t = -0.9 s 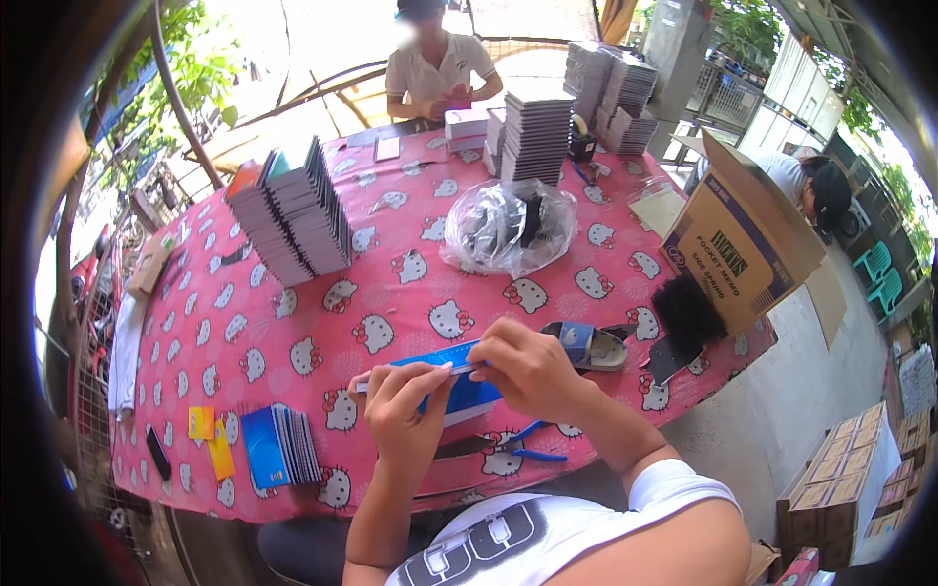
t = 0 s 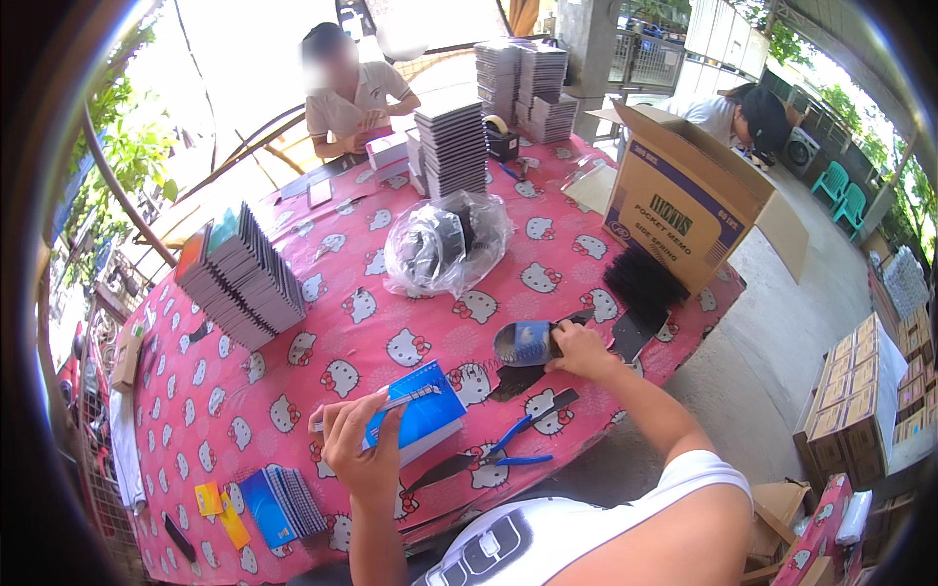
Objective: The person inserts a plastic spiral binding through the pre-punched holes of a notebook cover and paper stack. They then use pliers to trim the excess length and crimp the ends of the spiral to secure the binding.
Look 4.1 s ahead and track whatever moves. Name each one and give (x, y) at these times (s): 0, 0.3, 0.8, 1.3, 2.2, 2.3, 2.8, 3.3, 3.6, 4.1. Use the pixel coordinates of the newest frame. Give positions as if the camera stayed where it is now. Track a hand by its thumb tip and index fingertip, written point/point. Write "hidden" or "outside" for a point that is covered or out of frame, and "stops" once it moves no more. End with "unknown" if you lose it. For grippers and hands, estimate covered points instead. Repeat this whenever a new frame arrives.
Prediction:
blue spiral notebook: (390, 406) (390, 401) (380, 404) (385, 404) (384, 404) (384, 402) (385, 410) (383, 413) (379, 426) (250, 531)
blue-strapped slide sandal: (531, 344) (496, 288) (440, 346) (368, 349) (514, 338) stops
blue-handled pliers: (506, 447) (506, 447) (506, 447) (506, 447) (506, 447) (506, 447) (506, 447) (460, 451) (454, 467) (509, 430)
left hand: (399, 409)/(385, 392) (406, 405)/(386, 393) (406, 410)/(379, 395) (351, 418)/(323, 398) (331, 419)/(321, 407) (329, 413)/(320, 401) (413, 443)/(385, 439) (412, 442)/(394, 438) (398, 453)/(392, 451) (218, 487)/(209, 474)
right hand: (547, 361)/(556, 332) (500, 308)/(508, 277) (456, 346)/(420, 307) (415, 342)/(379, 313) (531, 357)/(538, 327) (545, 329)/(562, 300) (520, 473)/(500, 421) (467, 469)/(455, 431) (459, 455)/(442, 463) (492, 474)/(473, 453)

